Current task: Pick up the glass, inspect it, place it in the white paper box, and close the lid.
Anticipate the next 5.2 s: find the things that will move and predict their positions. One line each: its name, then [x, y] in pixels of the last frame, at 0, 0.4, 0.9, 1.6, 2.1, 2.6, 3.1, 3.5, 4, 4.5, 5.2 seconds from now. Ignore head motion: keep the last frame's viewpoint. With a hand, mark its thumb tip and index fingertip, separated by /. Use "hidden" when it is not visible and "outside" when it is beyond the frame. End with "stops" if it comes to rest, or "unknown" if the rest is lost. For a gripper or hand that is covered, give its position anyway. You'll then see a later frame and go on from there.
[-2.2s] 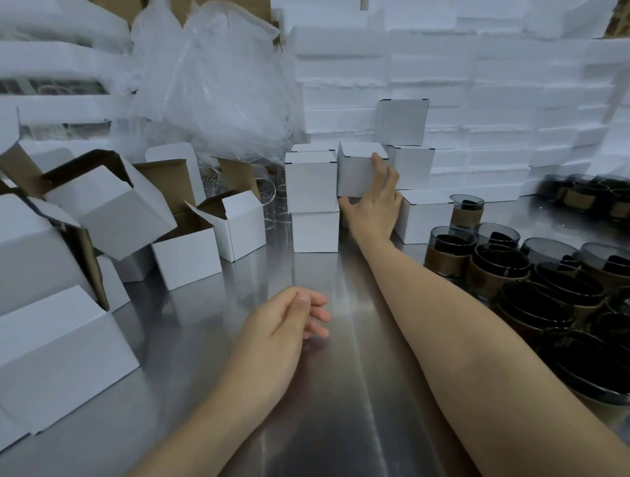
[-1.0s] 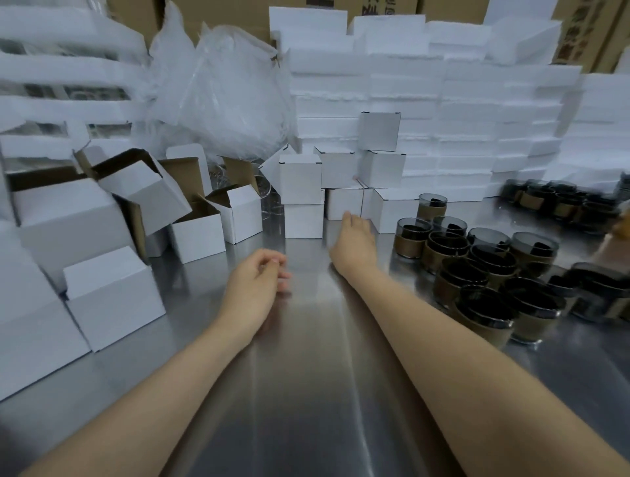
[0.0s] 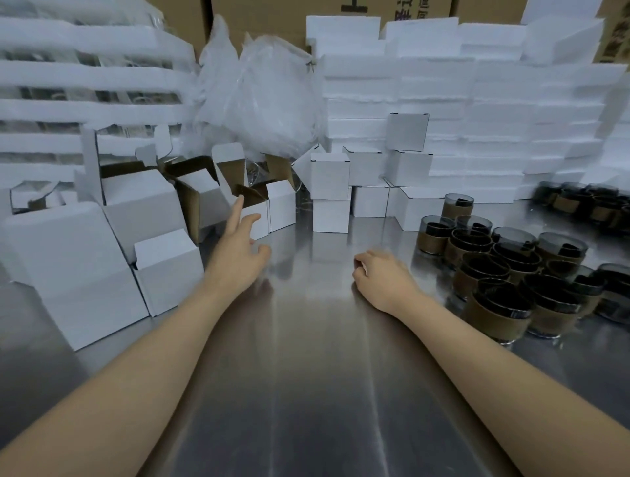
white paper box: [251, 214] [253, 209] [272, 220] [265, 218] [298, 225] [333, 248] [315, 238] [324, 249] [329, 251] [325, 251] [323, 249]
smoked glass with brown sleeve: [434, 235] [434, 235] [434, 235] [434, 235] [434, 235] [434, 235] [434, 235] [434, 235] [434, 235] [434, 235] [419, 235]
left hand: [264, 242]/[258, 213] [258, 244]/[257, 220] [278, 250]/[281, 227] [272, 252]/[267, 224] [293, 255]/[301, 232] [327, 262]/[334, 233] [312, 258]/[302, 225] [315, 255]/[317, 219] [321, 253]/[308, 217] [324, 261]/[310, 234] [320, 258]/[306, 235]
right hand: [360, 265]/[359, 269] [359, 265]/[356, 262] [347, 268]/[334, 247] [347, 271]/[332, 258] [353, 266]/[329, 233] [357, 250]/[362, 206] [352, 254]/[347, 222] [323, 263]/[353, 237] [329, 261]/[351, 220] [335, 267]/[344, 225] [385, 246]/[388, 223]

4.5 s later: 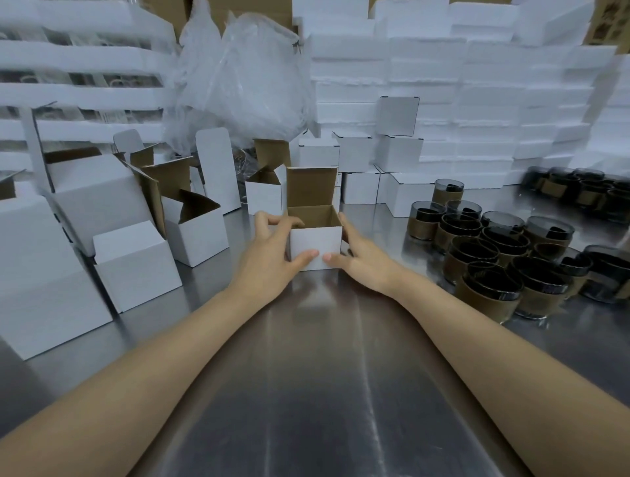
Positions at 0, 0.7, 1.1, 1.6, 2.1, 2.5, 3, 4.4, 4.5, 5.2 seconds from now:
white paper box: [315, 238] [312, 236] [313, 236] [313, 236] [313, 236] [310, 233] [306, 229] [297, 202] stops
smoked glass with brown sleeve: [424, 221] [409, 221] [366, 229] [364, 229] [365, 228] [361, 206] [356, 207] [318, 222] [315, 225] [311, 231]
left hand: [314, 248]/[299, 221] [310, 246]/[295, 222] [312, 246]/[296, 222] [312, 245]/[295, 221] [311, 246]/[294, 220] [305, 243]/[286, 210] [295, 241]/[288, 204] [313, 242]/[297, 190] [312, 242]/[295, 198] [323, 250]/[299, 203]
right hand: [325, 254]/[334, 211] [375, 232]/[378, 209] [381, 214]/[373, 210] [348, 230]/[371, 225] [352, 242]/[390, 202] [364, 215]/[378, 195] [365, 218]/[368, 192] [324, 245]/[330, 192] [322, 248]/[325, 196] [307, 250]/[324, 198]

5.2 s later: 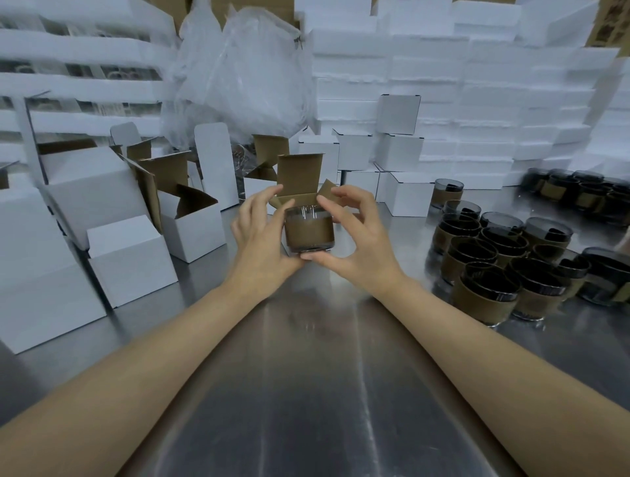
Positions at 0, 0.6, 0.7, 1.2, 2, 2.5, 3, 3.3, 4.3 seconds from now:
white paper box: [296, 198] [296, 198] [296, 198] [296, 198] [296, 198] [296, 198] [296, 198] [296, 198] [310, 246]
smoked glass with brown sleeve: [309, 228] [308, 223] [308, 226] [302, 229] [308, 221] [324, 216] [324, 216] [320, 220] [327, 209]
left hand: [321, 247]/[297, 200] [306, 248]/[294, 200] [309, 249]/[297, 201] [311, 241]/[298, 200] [326, 246]/[302, 197] [322, 245]/[300, 189] [324, 239]/[303, 193] [313, 245]/[302, 192] [310, 235]/[304, 231]
right hand: [305, 247]/[322, 195] [307, 249]/[319, 192] [311, 248]/[316, 200] [317, 245]/[318, 204] [319, 241]/[318, 197] [343, 207]/[316, 218] [343, 207]/[315, 222] [339, 204]/[318, 210] [327, 222]/[356, 192]

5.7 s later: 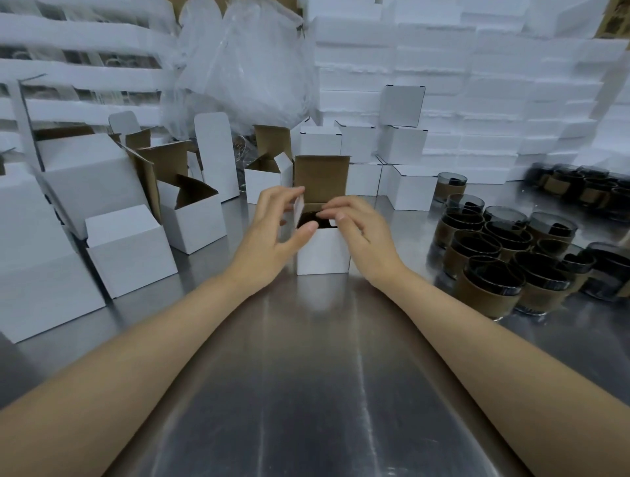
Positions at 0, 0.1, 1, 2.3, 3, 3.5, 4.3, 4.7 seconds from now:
white paper box: [322, 243] [324, 243] [317, 247] [370, 209] [364, 185] stops
white paper box: [192, 214] [192, 214] [192, 214] [192, 214] [192, 214] [192, 214] [187, 207] [220, 183]
left hand: [315, 222]/[308, 192] [318, 225]/[322, 209] [302, 209]/[307, 201] [311, 224]/[311, 207] [307, 224]/[312, 216] [298, 224]/[302, 222] [241, 226]/[230, 201] [243, 230]/[256, 199]
right hand: [338, 212]/[318, 216] [342, 210]/[322, 212] [333, 210]/[323, 201] [375, 218]/[394, 185] [358, 207]/[376, 177] [361, 209]/[380, 176] [339, 247]/[334, 245] [340, 247]/[334, 245]

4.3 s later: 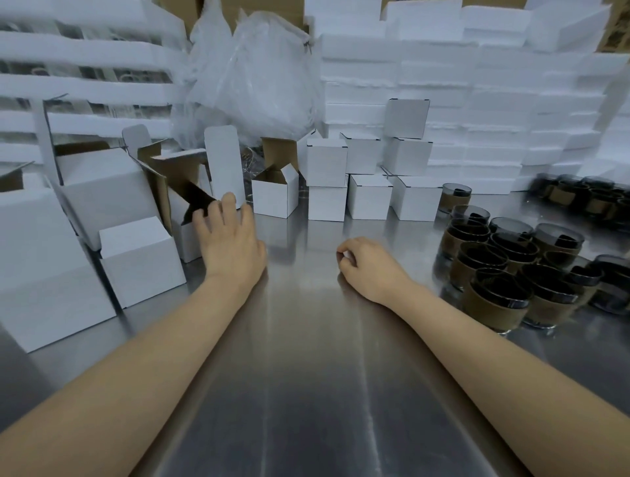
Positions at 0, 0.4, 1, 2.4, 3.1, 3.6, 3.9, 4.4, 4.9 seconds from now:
white paper box: [197, 218] [229, 195] [279, 207] [293, 238] [326, 249] [322, 245] stops
smoked glass with brown sleeve: [465, 239] [465, 239] [465, 239] [465, 239] [465, 239] [465, 239] [465, 239] [465, 239] [412, 228]
left hand: [248, 236]/[238, 212] [250, 241]/[264, 210] [277, 214]/[289, 193] [277, 233]/[279, 208] [292, 216]/[291, 235] [310, 222]/[292, 202] [333, 260]/[298, 195] [332, 261]/[300, 204] [328, 257]/[291, 199]
right hand: [345, 258]/[340, 256] [346, 258]/[340, 255] [339, 258]/[327, 233] [333, 229]/[327, 190] [353, 215]/[345, 199] [327, 222]/[339, 206] [337, 222]/[331, 215] [398, 233]/[406, 216] [383, 239]/[370, 212]

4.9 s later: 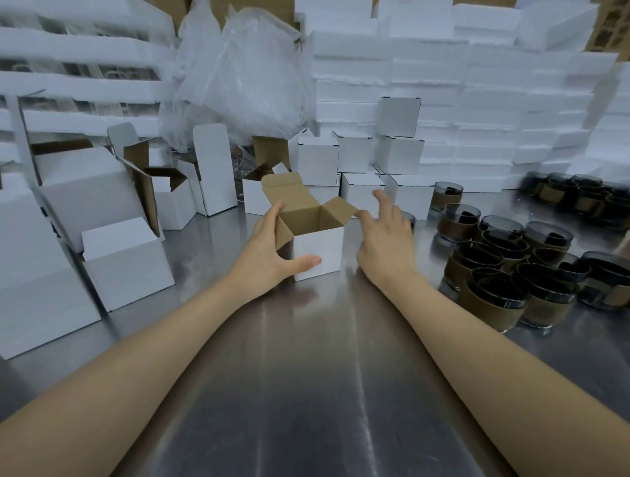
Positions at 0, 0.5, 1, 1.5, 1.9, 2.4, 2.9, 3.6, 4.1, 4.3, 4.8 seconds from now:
white paper box: [314, 243] [288, 231] [291, 230] stops
smoked glass with brown sleeve: [404, 227] [348, 234] [344, 220] [345, 215] [353, 207] [344, 205] [352, 207] [373, 207] [372, 211] stops
left hand: [319, 257]/[282, 198] [298, 243]/[250, 193] [299, 246]/[252, 192] stops
right hand: [375, 238]/[362, 211] [335, 255]/[354, 207] [326, 238]/[356, 198] [328, 235]/[358, 199] [344, 220]/[368, 206] [355, 205]/[348, 212] [364, 203]/[341, 210] [370, 210]/[341, 221] [379, 199]/[345, 209] [378, 194]/[346, 209] [391, 196]/[362, 203]

